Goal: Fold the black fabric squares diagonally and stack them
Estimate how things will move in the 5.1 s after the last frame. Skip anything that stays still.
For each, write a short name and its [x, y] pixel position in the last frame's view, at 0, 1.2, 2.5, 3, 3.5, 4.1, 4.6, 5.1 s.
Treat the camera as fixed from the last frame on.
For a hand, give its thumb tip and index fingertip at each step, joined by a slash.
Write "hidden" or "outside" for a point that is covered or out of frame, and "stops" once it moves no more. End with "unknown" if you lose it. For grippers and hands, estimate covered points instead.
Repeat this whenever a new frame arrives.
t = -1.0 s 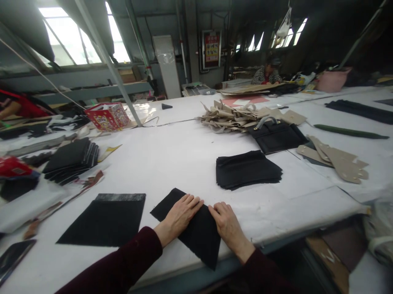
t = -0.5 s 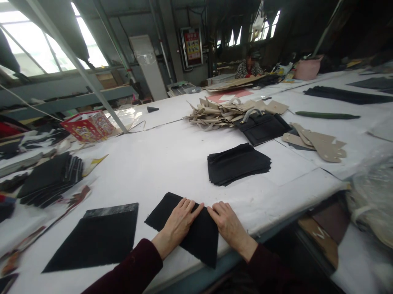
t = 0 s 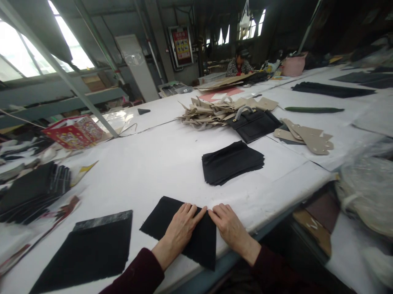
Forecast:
black fabric square: [185, 231] [185, 229] [226, 162] [210, 167] stops
black fabric square: [91, 249] [91, 249] [91, 249] [91, 249] [87, 250] [80, 254] outside [64, 293]
black fabric square: hidden hidden hidden hidden hidden hidden [82, 259] [78, 248]
left hand: [193, 220]/[207, 208] [168, 208]/[179, 201] [212, 155]/[212, 154] [182, 182]/[180, 177] [111, 237]/[116, 239] [95, 238]/[99, 239] outside unknown
right hand: [214, 218]/[208, 214] [216, 220]/[207, 213] [230, 148]/[226, 145] unknown

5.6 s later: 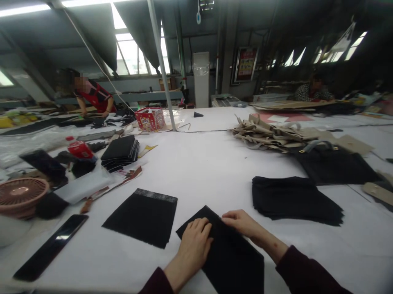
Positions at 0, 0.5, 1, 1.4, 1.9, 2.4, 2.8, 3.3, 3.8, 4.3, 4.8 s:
black fabric square: [226, 252] [220, 248] [217, 239] [217, 233] [215, 231] [214, 231] [216, 237] [219, 242] [221, 246] [224, 248] [228, 248]
left hand: [209, 238]/[214, 227] [209, 221]/[212, 218] [206, 218]/[214, 207] [204, 217]/[213, 207] [206, 216]/[211, 207] [203, 212]/[206, 200] [203, 213]/[210, 204] [201, 212]/[213, 203] [205, 215]/[216, 206] [209, 220]/[221, 211] [213, 223]/[226, 215]
right hand: [222, 220]/[223, 225] [219, 214]/[214, 212] [219, 218]/[213, 210] [219, 218]/[212, 210] [219, 218]/[212, 211] [218, 218]/[211, 211] [215, 212]/[210, 206] [220, 214]/[214, 209] [225, 219]/[220, 214] [230, 225]/[224, 218] [235, 228]/[229, 223]

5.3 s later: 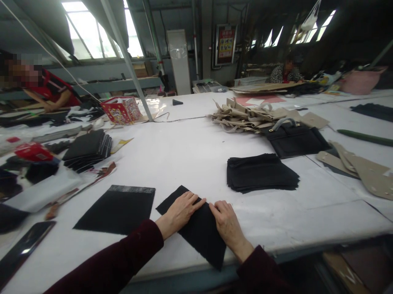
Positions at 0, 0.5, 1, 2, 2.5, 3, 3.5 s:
black fabric square: [198, 225] [198, 225] [197, 225] [197, 223] [197, 223] [204, 224] [257, 211]
left hand: [193, 209]/[206, 200] [197, 212]/[212, 204] [205, 215]/[218, 207] [207, 219]/[225, 211] [201, 215]/[216, 206] [198, 202]/[198, 204] [238, 200]/[235, 201]
right hand: [214, 211]/[209, 207] [221, 215]/[215, 209] [225, 218]/[219, 212] [237, 228]/[231, 226] [229, 226]/[222, 212] [225, 213]/[217, 204] [264, 196]/[256, 196]

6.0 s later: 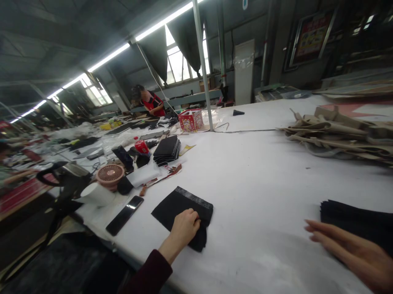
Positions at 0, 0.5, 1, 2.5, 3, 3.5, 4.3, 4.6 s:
black fabric square: [183, 216] [177, 213] [176, 210] hidden [277, 290] [264, 270] [257, 248] [255, 247]
right hand: [319, 239]/[310, 228] [217, 230]/[209, 227] [210, 225]/[201, 222] [226, 216]/[220, 221] [271, 242]/[270, 246] [261, 229]/[255, 224] [260, 234]/[251, 223] [258, 234]/[251, 223]

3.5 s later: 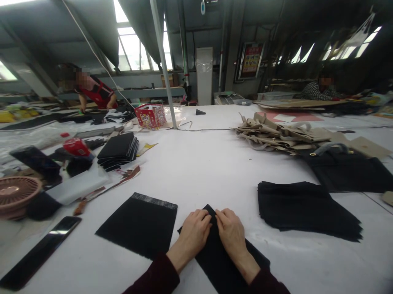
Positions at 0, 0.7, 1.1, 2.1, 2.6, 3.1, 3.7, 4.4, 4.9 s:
black fabric square: [220, 253] [216, 248] [215, 247] [217, 254] [220, 256] [222, 261] [226, 264] stops
left hand: [209, 224]/[213, 220] [205, 220]/[213, 210] [205, 220]/[212, 210] [207, 221]/[212, 211] [206, 219]/[215, 209] [206, 223]/[219, 213] [211, 229]/[225, 219] [219, 236]/[236, 228] [225, 240]/[242, 235]
right hand: [219, 216]/[214, 213] [218, 221]/[211, 213] [217, 221]/[211, 213] [217, 220]/[211, 213] [222, 223]/[216, 217] [230, 230]/[223, 223] [237, 237]/[229, 229] [243, 244]/[236, 235] [251, 251]/[242, 241]

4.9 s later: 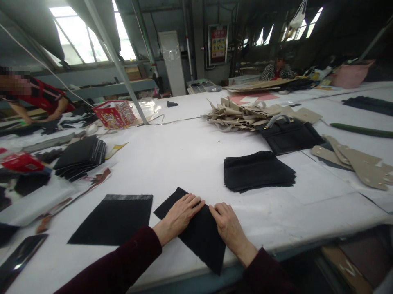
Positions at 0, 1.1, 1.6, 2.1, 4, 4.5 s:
black fabric square: [196, 228] [197, 227] [197, 226] [197, 226] [228, 212] [255, 174]
left hand: [193, 211]/[207, 204] [203, 218]/[219, 209] [203, 219]/[221, 212] [203, 219]/[224, 213] [218, 207]/[217, 203] [236, 163]/[238, 161]
right hand: [215, 214]/[209, 208] [225, 221]/[219, 212] [227, 224]/[222, 216] [233, 227]/[227, 222] unknown

